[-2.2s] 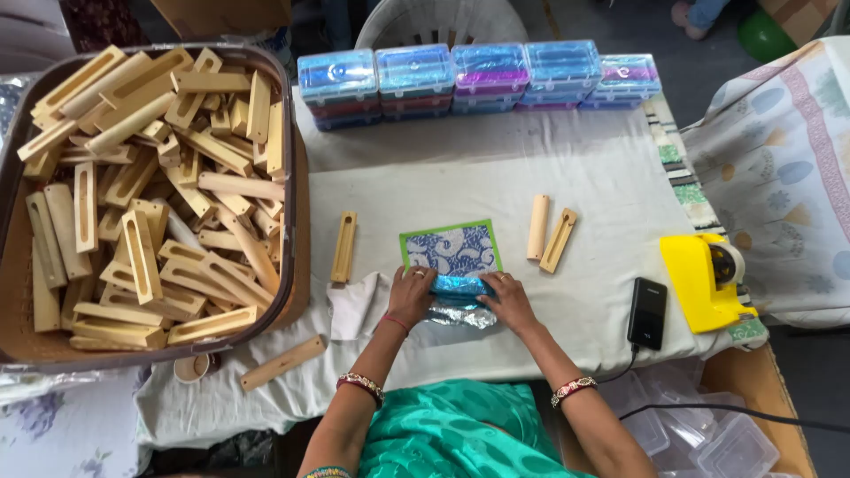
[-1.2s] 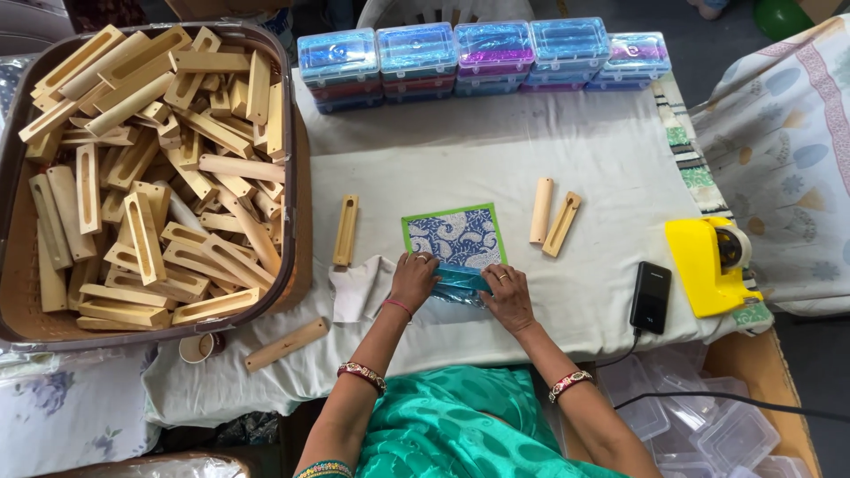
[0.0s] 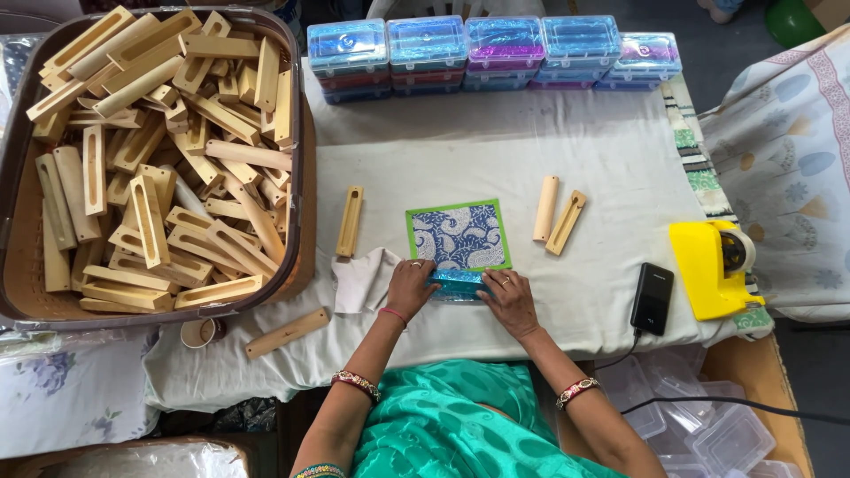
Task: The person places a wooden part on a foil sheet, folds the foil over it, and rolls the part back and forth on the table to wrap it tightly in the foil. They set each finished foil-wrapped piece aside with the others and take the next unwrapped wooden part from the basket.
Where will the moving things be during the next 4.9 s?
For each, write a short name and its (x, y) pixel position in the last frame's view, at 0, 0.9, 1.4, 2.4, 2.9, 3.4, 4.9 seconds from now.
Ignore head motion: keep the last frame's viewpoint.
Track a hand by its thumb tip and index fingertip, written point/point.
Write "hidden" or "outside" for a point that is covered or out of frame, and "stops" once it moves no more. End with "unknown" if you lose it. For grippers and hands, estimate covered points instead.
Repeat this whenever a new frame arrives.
blue foil-wrapped wooden piece: (458, 281) (464, 286) (461, 287) (450, 284) (443, 220) (443, 161) (442, 156)
left hand: (439, 287)/(434, 270) (432, 296)/(437, 272) (431, 297)/(436, 273) (424, 300)/(419, 276) (405, 282)/(407, 290) (404, 277)/(406, 285) (405, 285)/(408, 292)
right hand: (477, 295)/(483, 274) (486, 301)/(489, 273) (483, 301)/(486, 274) (482, 295)/(475, 273) (472, 229)/(468, 206) (469, 165)/(466, 145) (551, 248)/(559, 239)

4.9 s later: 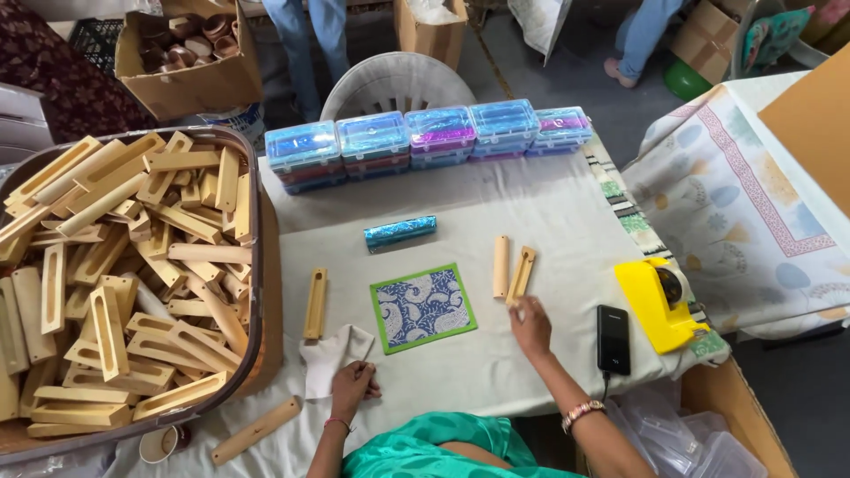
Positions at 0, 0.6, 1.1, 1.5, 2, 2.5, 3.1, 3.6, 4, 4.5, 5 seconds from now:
slotted wooden part: (522, 275) (501, 272) (507, 282) (451, 320) (422, 334) (419, 316) hidden hidden hidden hidden hidden
rounded wooden part: (501, 267) (489, 270) (497, 282) (462, 336) (484, 322) (497, 319) (404, 321) (402, 323) (401, 321) (401, 321) (413, 312)
left hand: (371, 364)/(375, 371) (368, 364)/(372, 369) (367, 361)/(372, 368) (410, 348)/(414, 348) (401, 353)/(405, 341) (386, 344)/(376, 321) (368, 335)/(370, 324) stops
right hand: (511, 308)/(517, 298) (490, 298)/(510, 269) (499, 308)/(516, 282) (452, 333)/(450, 334) (481, 336)/(487, 325) (501, 338)/(505, 324) (416, 333)/(404, 308) (414, 331)/(402, 310) (414, 331)/(401, 310) (413, 330)/(400, 311) (426, 322)/(415, 299)

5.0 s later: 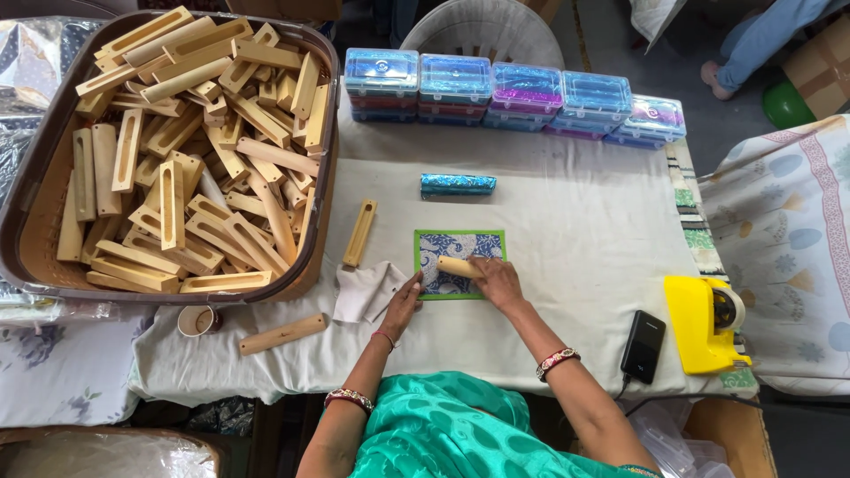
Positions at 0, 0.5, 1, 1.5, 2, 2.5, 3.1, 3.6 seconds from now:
rounded wooden part: (466, 268) (468, 259) (474, 251) stops
left hand: (417, 283)/(420, 271) (419, 287)/(421, 273) (421, 289)/(421, 273) (437, 307)/(434, 291) (430, 308)/(434, 297) (429, 308)/(433, 296) (207, 215)/(211, 207) (195, 412)/(209, 408)
right hand: (474, 281)/(469, 257) (475, 271)/(469, 245) (541, 281)/(552, 271) (530, 296)/(540, 281) (531, 296)/(540, 281) (531, 294)/(542, 280) (535, 289)/(543, 281) (543, 285)/(546, 276)

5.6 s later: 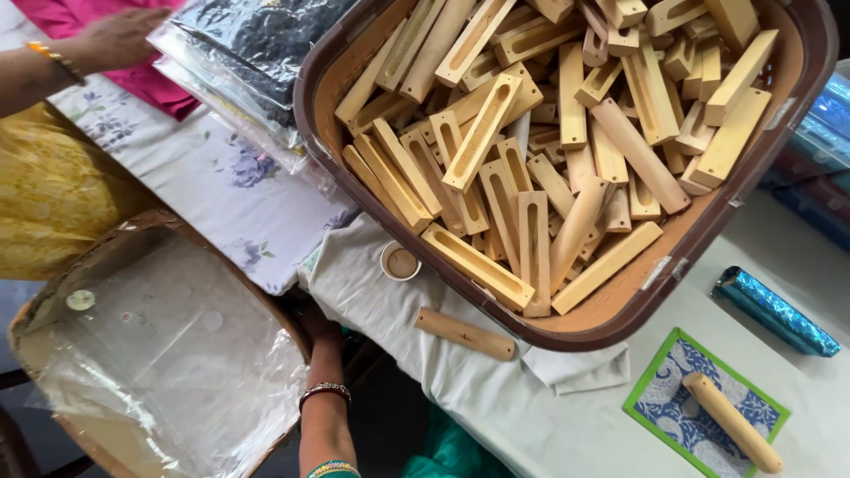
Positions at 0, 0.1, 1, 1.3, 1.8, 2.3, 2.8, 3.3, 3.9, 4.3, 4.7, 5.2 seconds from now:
blue and silver foil sheet: hidden hidden hidden (301, 320) (252, 326) (543, 424) (608, 432) (618, 458) outside outside (600, 466) (613, 452)
left hand: (175, 62)/(176, 51) (307, 252)/(305, 250) (311, 322)/(301, 300) (292, 327)/(294, 305) (228, 352)/(242, 338) outside/(638, 460) (572, 423)/(585, 390) (575, 437)/(584, 408) outside (620, 477)/(630, 431) (563, 415)/(554, 400) (571, 426)/(554, 397)

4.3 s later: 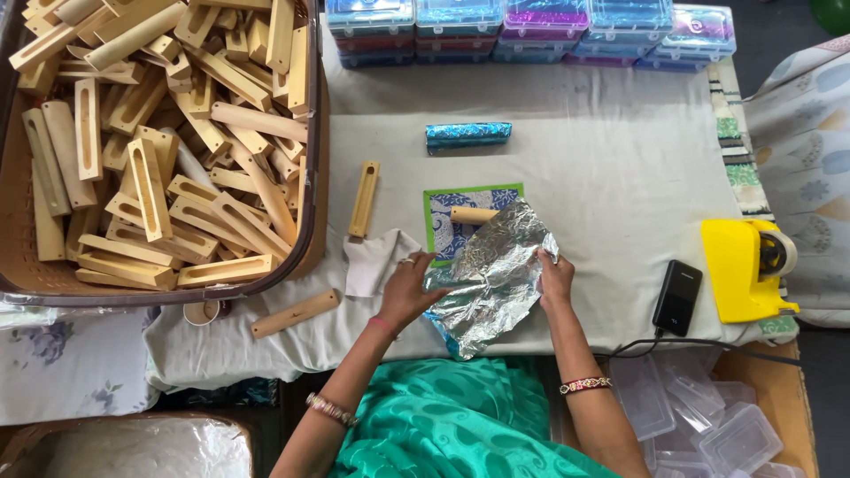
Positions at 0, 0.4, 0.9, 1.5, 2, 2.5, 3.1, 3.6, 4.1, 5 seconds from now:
blue and silver foil sheet: (491, 279) (477, 292) (475, 276) (497, 293) (494, 270) (491, 271) (489, 271) (485, 271) (480, 273) (492, 286)
left hand: (449, 286)/(433, 254) (423, 284)/(416, 282) (424, 286)/(409, 279) (422, 271)/(415, 271) (451, 294)/(431, 275) (427, 282)/(420, 274) (417, 289)/(410, 288) (409, 290)/(405, 294) (436, 279)/(426, 247) (438, 283)/(420, 246)
right hand: (540, 249)/(537, 250) (530, 249)/(526, 249) (537, 257)/(535, 261) (458, 280)/(460, 264) (469, 262)/(473, 239) (468, 262)/(473, 240) (468, 262)/(472, 239) (469, 263)/(473, 239) (469, 263)/(473, 239) (553, 263)/(555, 270)

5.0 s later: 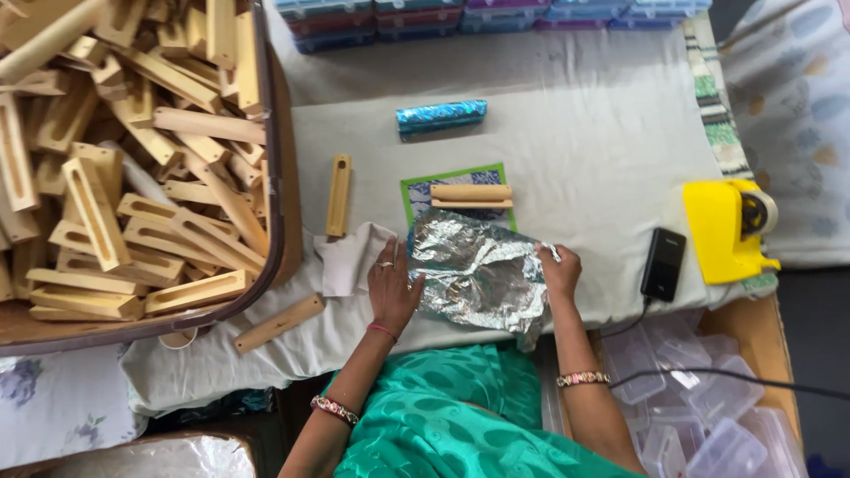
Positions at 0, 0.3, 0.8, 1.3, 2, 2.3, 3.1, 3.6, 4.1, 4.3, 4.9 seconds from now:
blue and silver foil sheet: (478, 275) (475, 279) (474, 279) (463, 268) (440, 276) (432, 281) (419, 283) (433, 276) (446, 277) (444, 277) (479, 286)
left hand: (423, 277)/(401, 241) (416, 278)/(404, 248) (414, 287)/(400, 261) (439, 287)/(441, 266) (405, 227)/(424, 231) (420, 245)/(417, 247) (424, 249)/(437, 222) (432, 257)/(436, 227) (403, 281)/(428, 252) (399, 328)/(429, 285) (449, 312)/(459, 278)
right hand: (539, 245)/(541, 251) (542, 249)/(550, 245) (534, 280)/(539, 280) (500, 219)/(503, 210) (435, 295)/(430, 281) (410, 319)/(409, 295) (425, 294)/(429, 261) (484, 317)/(490, 288) (479, 281)/(482, 254) (486, 279)/(487, 251) (505, 250)/(498, 241)

